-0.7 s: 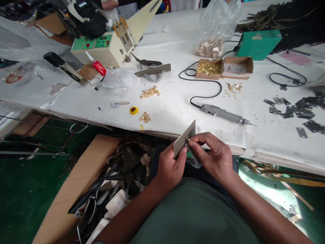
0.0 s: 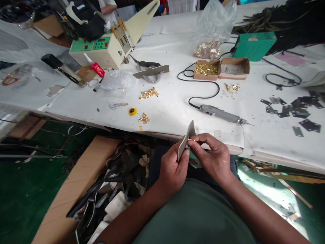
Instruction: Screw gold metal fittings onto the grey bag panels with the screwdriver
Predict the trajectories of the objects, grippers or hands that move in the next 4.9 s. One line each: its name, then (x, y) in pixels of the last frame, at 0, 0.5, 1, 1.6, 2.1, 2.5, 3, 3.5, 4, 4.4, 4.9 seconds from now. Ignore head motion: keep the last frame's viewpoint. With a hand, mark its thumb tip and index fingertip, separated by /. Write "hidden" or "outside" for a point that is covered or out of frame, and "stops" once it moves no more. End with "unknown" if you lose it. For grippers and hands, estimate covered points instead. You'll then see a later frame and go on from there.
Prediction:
grey bag panel with wrapped handle: (186, 141) (186, 143) (199, 156) (200, 154) (201, 148) (205, 151) (203, 151) (200, 149) stops
left hand: (187, 153)/(190, 146) (192, 157)/(188, 138) (201, 155)/(198, 133) (198, 130)/(192, 117) (202, 129)/(198, 118) (201, 131)/(201, 120) (200, 133)/(203, 127) stops
right hand: (191, 142)/(192, 143) (188, 151)/(188, 141) (202, 138)/(197, 141) (201, 129)/(201, 132) unknown

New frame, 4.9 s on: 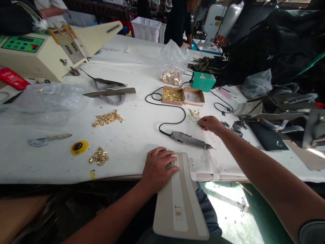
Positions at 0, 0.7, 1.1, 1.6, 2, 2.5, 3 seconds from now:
grey bag panel with wrapped handle: (178, 197) (179, 198) (179, 197) (179, 199) (182, 195) (184, 199) (185, 198)
small dark metal plate: hidden hidden hidden hidden (187, 147) (175, 164) (175, 163)
right hand: (197, 123)/(199, 126) (198, 123)/(199, 124) (199, 125)/(198, 126) (199, 122)/(199, 124) (188, 148)/(189, 150) (178, 165)/(177, 166) (176, 163)/(179, 163)

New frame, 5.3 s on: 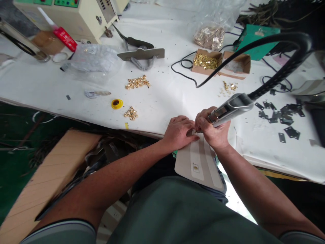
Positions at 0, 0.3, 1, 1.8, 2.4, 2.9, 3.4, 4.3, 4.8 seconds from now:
grey bag panel with wrapped handle: (198, 160) (197, 160) (195, 152) (208, 126) (190, 125) (183, 131) (186, 137) (189, 138) (195, 149)
grey corded electric screwdriver: hidden (221, 113) (207, 108) (216, 121) (216, 121) (216, 121) (216, 121) (216, 121) hidden
gold metal fitting: hidden hidden hidden (201, 155) (197, 144) (192, 144) (189, 150) (184, 165) (183, 177)
left hand: (197, 138)/(197, 128) (196, 137)/(197, 129) (194, 139)/(197, 132) (183, 119)/(198, 123) (191, 125)/(190, 127) (183, 126)/(185, 129) (188, 133)/(186, 138) (187, 129)/(191, 124) (193, 142)/(200, 129)

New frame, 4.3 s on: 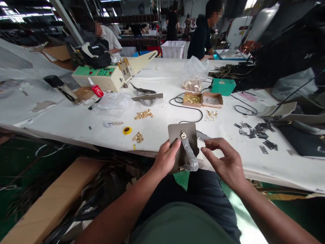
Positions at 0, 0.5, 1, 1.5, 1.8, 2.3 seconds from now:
grey bag panel with wrapped handle: (183, 147) (187, 152) (182, 160) (184, 162) (185, 160) (233, 175)
gold metal fitting: (182, 168) (181, 176) (181, 185) (182, 189) (183, 183) (245, 197)
left hand: (180, 139)/(184, 138) (184, 145)/(189, 139) (178, 143)/(186, 142) (178, 142)/(185, 141) (178, 138)/(184, 136) (192, 136)/(189, 136)
right hand: (202, 151)/(204, 145) (190, 143)/(190, 140) (189, 146)/(184, 140) (190, 148)/(182, 144) (197, 147)/(195, 135) (247, 170)/(234, 169)

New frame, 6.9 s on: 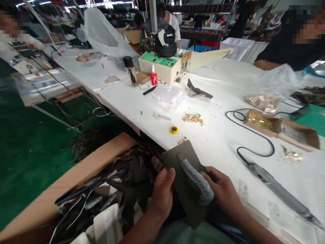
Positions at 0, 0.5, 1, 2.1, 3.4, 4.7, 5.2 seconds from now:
grey bag panel with wrapped handle: (189, 182) (166, 182) (171, 185) (184, 178) (200, 176) (258, 233) (257, 218)
gold metal fitting: hidden hidden (190, 147) (188, 171) (205, 178) hidden hidden
left hand: (174, 167)/(179, 161) (159, 177)/(160, 168) (165, 176)/(168, 170) (184, 184)/(185, 175) (204, 192)/(204, 179) (261, 213)/(266, 189) (259, 185)/(244, 167)
right hand: (199, 175)/(200, 180) (192, 149)/(190, 148) (192, 150)/(191, 148) (193, 174)/(191, 174) (208, 185)/(205, 182) (271, 199)/(256, 193) (268, 190)/(251, 181)

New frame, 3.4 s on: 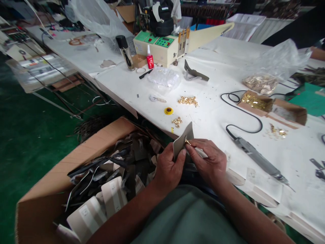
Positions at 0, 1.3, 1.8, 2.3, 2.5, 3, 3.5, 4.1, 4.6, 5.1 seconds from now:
grey bag panel with wrapped handle: (183, 141) (224, 178) (229, 172) (215, 162) (214, 161) (212, 158) stops
left hand: (184, 151)/(186, 144) (229, 165)/(236, 147) (234, 149)/(225, 137) (222, 144)/(219, 134) (219, 144)/(218, 135) (220, 142)/(224, 132) (221, 142)/(224, 140) stops
right hand: (189, 147)/(187, 145) (238, 153)/(229, 153) (240, 151)/(229, 147) (226, 143)/(225, 148) (224, 144)/(225, 148) (225, 144)/(226, 145) (228, 143)/(227, 143) (309, 159)/(304, 159) (304, 167)/(302, 168) (304, 168)/(302, 170)

